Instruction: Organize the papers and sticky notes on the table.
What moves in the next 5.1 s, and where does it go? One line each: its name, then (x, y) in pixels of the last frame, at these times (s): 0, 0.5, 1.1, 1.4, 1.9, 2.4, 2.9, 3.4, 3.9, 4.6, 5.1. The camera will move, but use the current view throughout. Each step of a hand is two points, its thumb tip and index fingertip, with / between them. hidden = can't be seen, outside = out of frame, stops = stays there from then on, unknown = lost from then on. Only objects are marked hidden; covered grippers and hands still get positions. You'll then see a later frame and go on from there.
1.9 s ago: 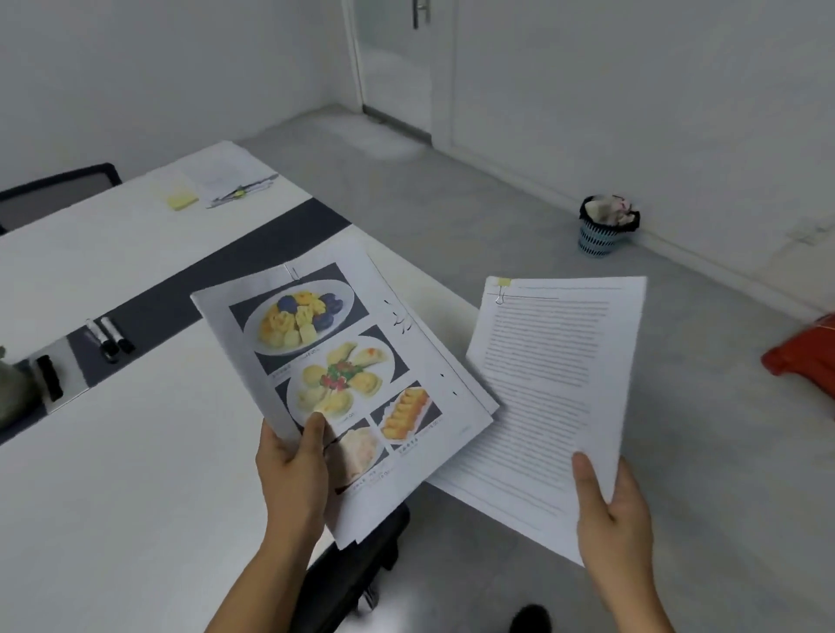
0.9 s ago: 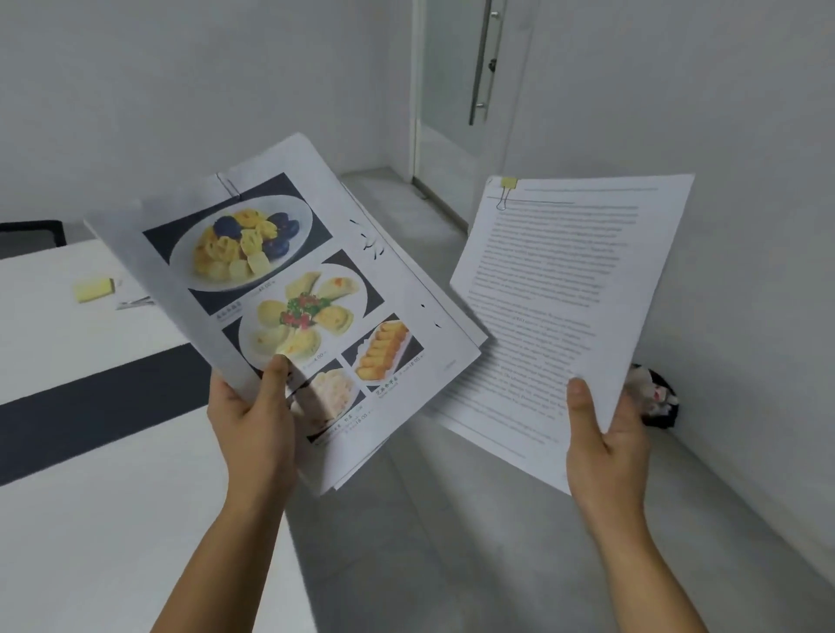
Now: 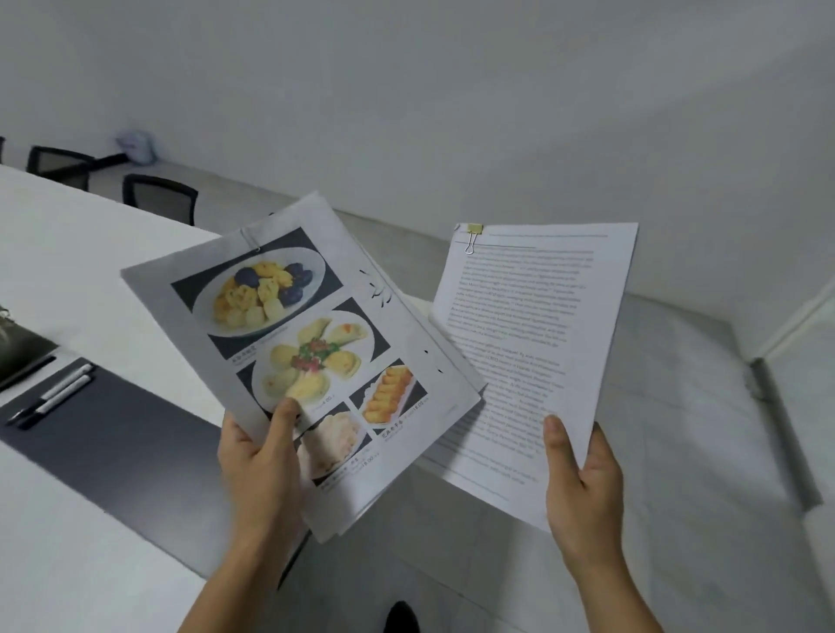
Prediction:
clipped papers with food photos: (309, 359) (324, 231) (288, 279) (305, 336) (357, 340) (395, 312) (380, 319) (378, 323) (390, 288) hidden hidden
text document with yellow binder clip: (522, 359) (446, 205) (338, 222) (333, 267) (364, 318) (374, 332) hidden hidden hidden hidden hidden
left hand: (284, 397)/(272, 383) (309, 257)/(302, 245) (284, 315)/(277, 308) (308, 372)/(298, 373) (379, 371)/(371, 384) (413, 340)/(408, 344) (404, 338)/(401, 347) (409, 332)/(400, 352) (482, 359)/(480, 378) outside unknown
right hand: (551, 421)/(547, 400) (465, 233)/(462, 221) (362, 225)/(354, 228) (354, 255)/(346, 258) (358, 296)/(354, 305) (356, 309)/(344, 316) (367, 300)/(355, 308) (371, 305)/(351, 307) (411, 314)/(387, 324) (378, 588)/(316, 611) unknown

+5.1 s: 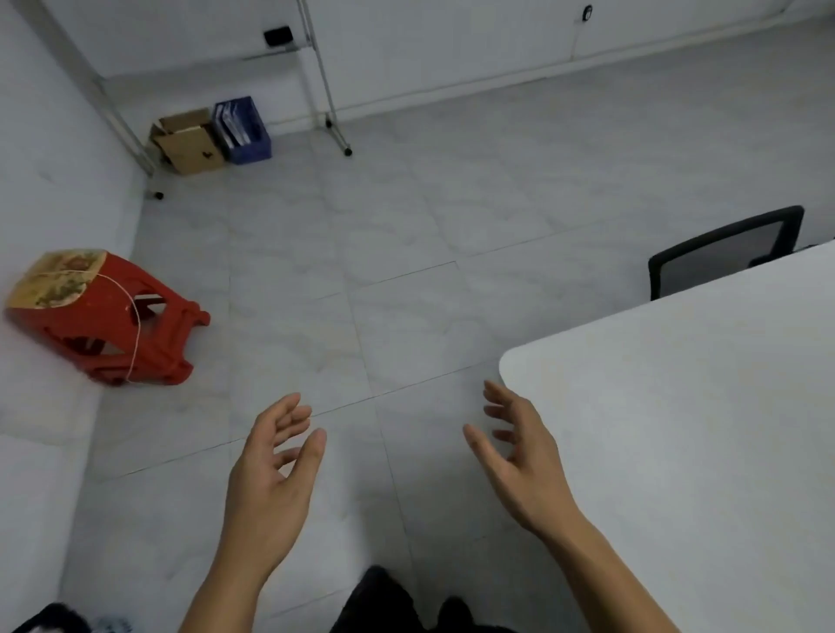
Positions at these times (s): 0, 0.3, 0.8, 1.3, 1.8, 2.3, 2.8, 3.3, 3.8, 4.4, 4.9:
left hand: (318, 434)/(302, 398) (345, 267)/(337, 246) (521, 110)/(528, 93) (668, 53)/(681, 35) outside outside outside outside outside outside outside
right hand: (471, 428)/(487, 383) (448, 269)/(464, 245) (575, 157)/(601, 147) (713, 90)/(744, 77) outside outside outside outside outside outside outside

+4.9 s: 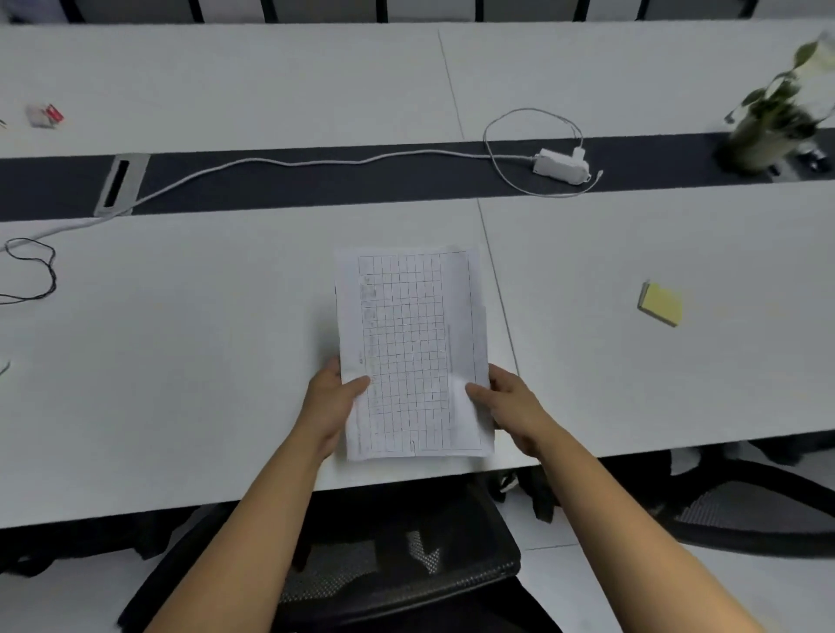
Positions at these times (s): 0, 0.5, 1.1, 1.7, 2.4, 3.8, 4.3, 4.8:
clipped papers with printed grid: (414, 352) (509, 346) (651, 342) (588, 363) (601, 370) outside outside outside
yellow sticky note pad: (660, 303) (660, 303) (659, 302) (658, 300) (706, 380) outside outside outside
left hand: (369, 376)/(367, 355) (450, 372)/(458, 369) (637, 325)/(566, 266) (585, 367)/(576, 363) (599, 362)/(587, 358) outside outside outside
right hand: (470, 384)/(460, 368) (530, 402)/(561, 388) (737, 326)/(721, 325) (677, 311)/(678, 291) (709, 366)/(711, 372) outside outside outside

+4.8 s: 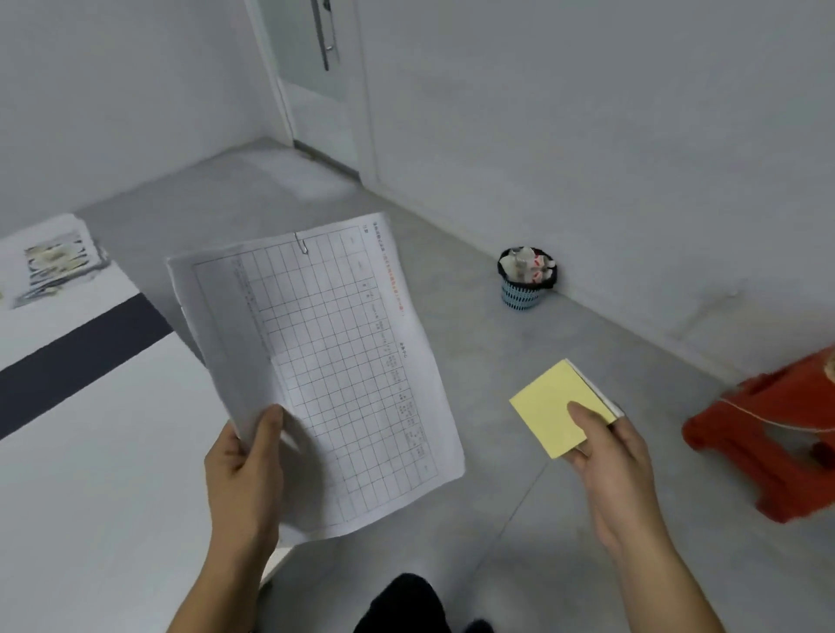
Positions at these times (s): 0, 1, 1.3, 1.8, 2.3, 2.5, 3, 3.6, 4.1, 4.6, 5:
clipped papers with printed grid: (326, 378) (228, 135) (161, 115) (34, 116) outside outside (44, 236) (43, 245) (36, 266) (48, 262) (44, 257)
yellow sticky note pad: (564, 407) (319, 129) (230, 103) (100, 89) outside outside outside (0, 229) outside outside outside
left hand: (271, 409)/(281, 426) (209, 145)/(218, 147) (147, 125)/(155, 128) (20, 128)/(26, 131) outside (14, 202)/(19, 212) (84, 234)/(105, 248) (40, 265)/(38, 276) (50, 275)/(45, 294) (57, 276)/(41, 298) (88, 232)/(42, 255)
right hand: (570, 410)/(569, 391) (323, 130)/(320, 126) (233, 102)/(228, 99) (103, 89)/(97, 87) outside outside (11, 228)/(25, 229) (20, 228)/(2, 238) outside outside outside

